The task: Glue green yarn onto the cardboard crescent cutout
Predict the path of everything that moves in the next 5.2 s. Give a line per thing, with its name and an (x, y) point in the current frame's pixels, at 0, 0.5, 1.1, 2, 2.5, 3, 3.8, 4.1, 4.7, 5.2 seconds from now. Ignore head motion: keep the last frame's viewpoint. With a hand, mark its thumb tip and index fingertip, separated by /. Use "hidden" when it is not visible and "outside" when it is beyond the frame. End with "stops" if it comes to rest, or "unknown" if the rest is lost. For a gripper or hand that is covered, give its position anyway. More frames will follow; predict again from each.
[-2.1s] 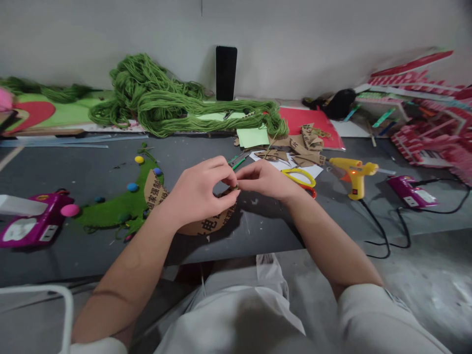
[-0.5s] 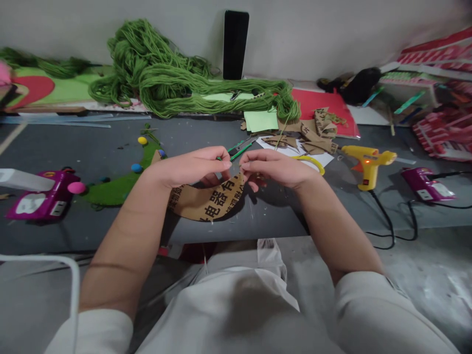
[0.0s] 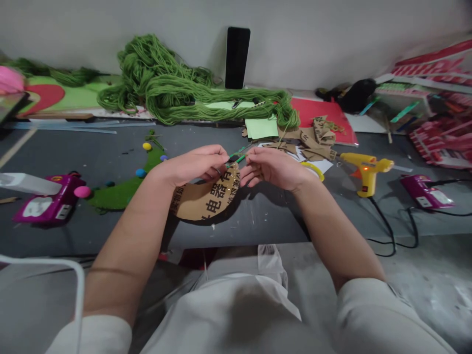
cardboard crescent cutout: (202, 203) (201, 193) (198, 194) (199, 194) (199, 195) (199, 194) (199, 195) (200, 195) (199, 197) (199, 203)
green yarn strand: (236, 164) (233, 155) (229, 153) (229, 154) (230, 155) (230, 156) (230, 155) (230, 156) (230, 154) (234, 160)
left hand: (232, 161)/(224, 164) (222, 158)/(221, 151) (222, 158)/(225, 156) (226, 151)/(224, 157) (226, 148)/(223, 155) (225, 153)/(220, 157) (226, 151)/(221, 158) (225, 152)/(220, 160) (226, 151)/(220, 158) (231, 161)/(226, 168)
right hand: (245, 158)/(249, 163) (242, 157)/(238, 159) (236, 157)/(232, 159) (234, 157)/(231, 161) (236, 159)/(232, 162) (236, 160)/(232, 163) (236, 159)/(232, 163) (236, 160)/(232, 163) (236, 161)/(232, 164) (236, 171)/(237, 172)

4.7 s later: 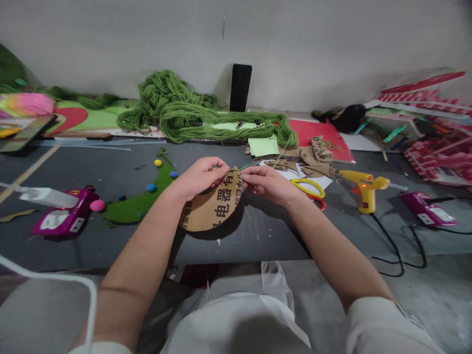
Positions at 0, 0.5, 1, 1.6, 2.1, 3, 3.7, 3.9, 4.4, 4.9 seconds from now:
cardboard crescent cutout: (207, 211) (208, 217) (207, 224) (208, 225) (208, 225) (208, 226) (206, 225) (205, 227) stops
green yarn strand: (237, 171) (240, 177) (240, 186) (238, 189) (243, 196) (245, 205) (241, 197) (241, 198) (241, 200) (250, 201)
left hand: (233, 168)/(227, 175) (238, 178)/(232, 184) (241, 189)/(234, 196) (237, 197)/(231, 200) (236, 199)/(235, 202) (236, 200)/(236, 200) (232, 199)/(229, 200) (232, 202)/(229, 203) stops
right hand: (242, 178)/(238, 180) (242, 187)/(243, 188) (239, 192)/(240, 192) (234, 192)/(249, 193) (251, 198)/(246, 202) (251, 213)/(253, 216) (246, 207)/(243, 207) (245, 204)/(243, 204) (241, 205)/(239, 201) (262, 201)/(261, 204)

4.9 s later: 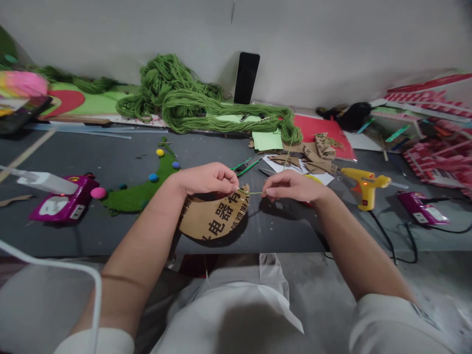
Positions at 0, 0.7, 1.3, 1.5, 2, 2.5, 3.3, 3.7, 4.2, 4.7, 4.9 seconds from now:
green yarn strand: (254, 194) (252, 213) (242, 235) (245, 216) (241, 200) (236, 190) (243, 203) stops
right hand: (267, 194)/(263, 197) (258, 231)/(260, 235) (252, 243)/(247, 246) (257, 216)/(256, 223) (244, 193)/(244, 196) (235, 188)/(244, 188) (250, 214)/(252, 220) (248, 216)/(247, 222) (247, 220)/(251, 223) (246, 221)/(249, 226) (247, 221)/(250, 227)

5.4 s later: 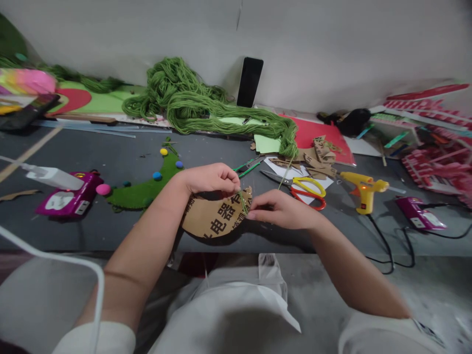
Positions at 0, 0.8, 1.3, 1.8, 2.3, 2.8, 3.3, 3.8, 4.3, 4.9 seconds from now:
cardboard crescent cutout: (210, 217) (211, 217) (211, 209) (210, 203) (216, 188) (232, 149) (220, 140) stops
green yarn strand: (245, 204) (245, 201) (244, 189) (241, 182) (247, 170) (278, 150) (265, 147) stops
left hand: (239, 193)/(235, 194) (240, 192)/(237, 194) (237, 179)/(231, 184) (232, 173)/(227, 176) (209, 134)/(210, 138) (256, 176)/(248, 186) (243, 153)/(241, 144) stops
right hand: (248, 220)/(252, 223) (253, 211)/(251, 212) (251, 201)/(249, 202) (240, 209)/(240, 210) (241, 190)/(249, 194) (263, 166)/(268, 173) (272, 152)/(259, 163) (265, 156)/(256, 163) (264, 159)/(258, 158) (267, 156)/(260, 165)

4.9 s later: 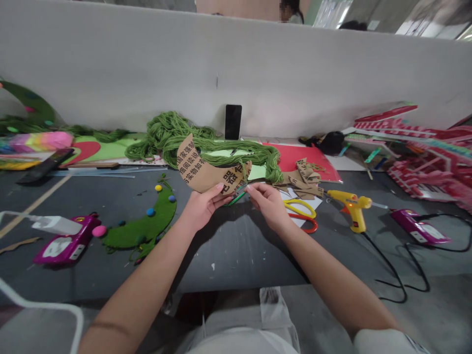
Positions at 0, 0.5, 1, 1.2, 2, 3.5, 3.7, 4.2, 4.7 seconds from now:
cardboard crescent cutout: (206, 176) (217, 178) (222, 185) (225, 187) (219, 185) (214, 177) (214, 176) (222, 183) (228, 188)
green yarn strand: (246, 177) (245, 186) (249, 201) (251, 205) (243, 198) (238, 188) (239, 189) (243, 200) (241, 217)
left hand: (226, 187)/(227, 180) (223, 184)/(224, 182) (225, 191)/(224, 188) (226, 194)/(225, 190) (219, 189)/(219, 186) (219, 183)/(215, 180) (220, 184)/(215, 180) (223, 189)/(221, 181) (226, 197)/(226, 178)
right hand: (248, 187)/(246, 194) (243, 194)/(243, 200) (241, 211)/(240, 211) (243, 214)/(243, 214) (244, 208)/(239, 212) (238, 201)/(235, 204) (238, 202)/(234, 205) (238, 210)/(235, 212) (242, 222)/(238, 224)

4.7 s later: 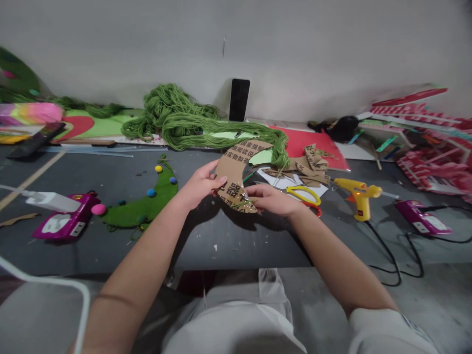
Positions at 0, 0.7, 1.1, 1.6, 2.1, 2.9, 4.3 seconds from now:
cardboard crescent cutout: (232, 171) (228, 171) (223, 170) (222, 169) (216, 162) (213, 155) (213, 158)
green yarn strand: (244, 201) (243, 199) (246, 195) (246, 193) (249, 179) (248, 173) (253, 165)
left hand: (230, 179)/(230, 160) (227, 179)/(227, 161) (222, 176)/(220, 162) (221, 176)/(217, 164) (223, 173)/(210, 165) (227, 172)/(214, 159) (226, 169)/(217, 161)
right hand: (245, 206)/(241, 207) (247, 196)/(251, 200) (250, 190)/(254, 196) (250, 188)/(254, 195) (253, 177)/(250, 177) (250, 178)/(247, 181) (254, 171)/(253, 180)

